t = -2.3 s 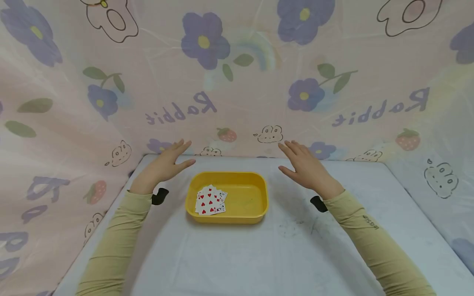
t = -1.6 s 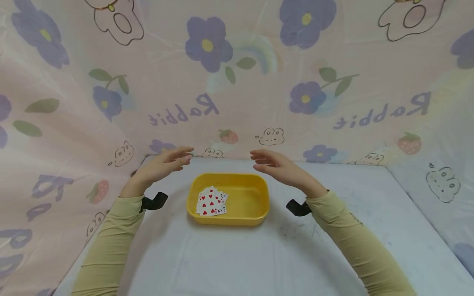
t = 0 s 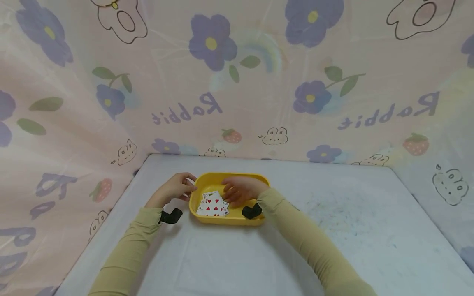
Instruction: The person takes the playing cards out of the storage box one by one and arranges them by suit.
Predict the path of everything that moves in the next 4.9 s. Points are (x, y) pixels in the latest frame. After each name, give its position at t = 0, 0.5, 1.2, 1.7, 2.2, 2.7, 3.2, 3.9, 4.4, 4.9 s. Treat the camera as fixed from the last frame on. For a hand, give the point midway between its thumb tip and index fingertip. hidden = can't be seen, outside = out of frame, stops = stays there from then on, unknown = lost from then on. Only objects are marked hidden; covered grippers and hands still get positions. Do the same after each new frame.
eight of clubs card: hidden (220, 204) (225, 201) (228, 199) (241, 185) (279, 167) (282, 180) stops
right hand: (224, 189) (219, 199) (227, 195) (233, 194) (248, 183) (288, 169) (292, 181) (294, 181) (268, 161) (236, 173)

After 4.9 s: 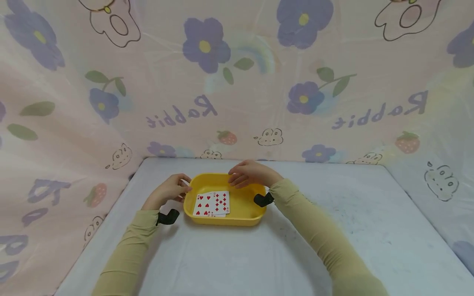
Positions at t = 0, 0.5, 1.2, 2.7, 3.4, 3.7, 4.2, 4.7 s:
eight of diamonds card: (221, 202) (221, 202) (213, 203) (276, 176) (296, 185) (294, 183) stops
right hand: (232, 174) (229, 184) (215, 197) (283, 168) (305, 178) (302, 178) (302, 179) (306, 177)

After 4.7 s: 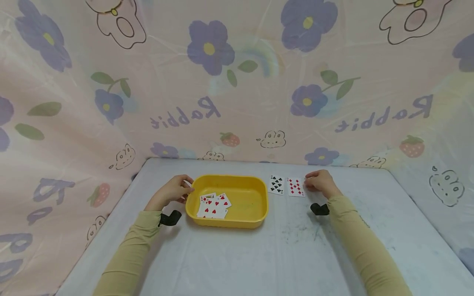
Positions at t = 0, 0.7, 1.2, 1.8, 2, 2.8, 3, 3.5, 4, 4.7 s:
eight of hearts card: (221, 203) (221, 203) (221, 203) (217, 204) (216, 205) (232, 199) (237, 186) (276, 169) (318, 184) (315, 188)
right hand: (308, 179) (246, 166) (228, 184) (216, 197) (217, 202) (239, 193) (246, 183) (287, 175) (330, 189) (327, 193)

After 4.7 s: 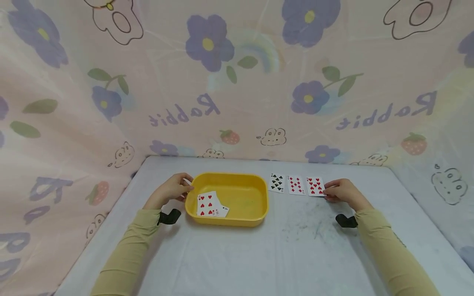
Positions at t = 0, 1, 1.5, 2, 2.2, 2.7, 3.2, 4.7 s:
six of hearts card: (206, 205) (206, 205) (206, 205) (206, 205) (206, 205) (206, 205) (206, 205) (238, 175)

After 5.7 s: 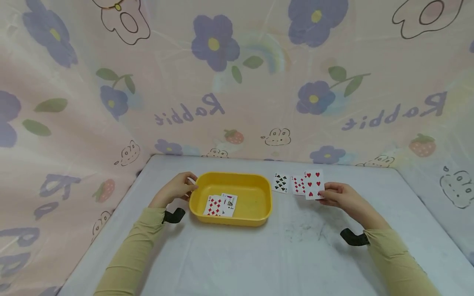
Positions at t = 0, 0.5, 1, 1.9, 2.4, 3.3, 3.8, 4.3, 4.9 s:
six of hearts card: (314, 185) (331, 201) (333, 208) (331, 209) stops
right hand: (322, 192) (342, 209) (345, 215) (344, 214) (344, 215) (346, 211) (324, 195) (323, 211) (326, 204)

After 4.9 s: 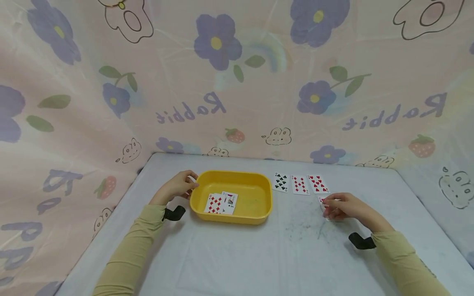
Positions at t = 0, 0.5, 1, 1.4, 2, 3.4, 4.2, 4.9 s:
ten of diamonds card: (215, 204) (215, 204) (215, 204) (215, 204) (214, 204) (245, 173) (296, 183) (313, 205)
right hand: (326, 203) (274, 176) (232, 177) (226, 183) (221, 195) (257, 168) (304, 172) (322, 195)

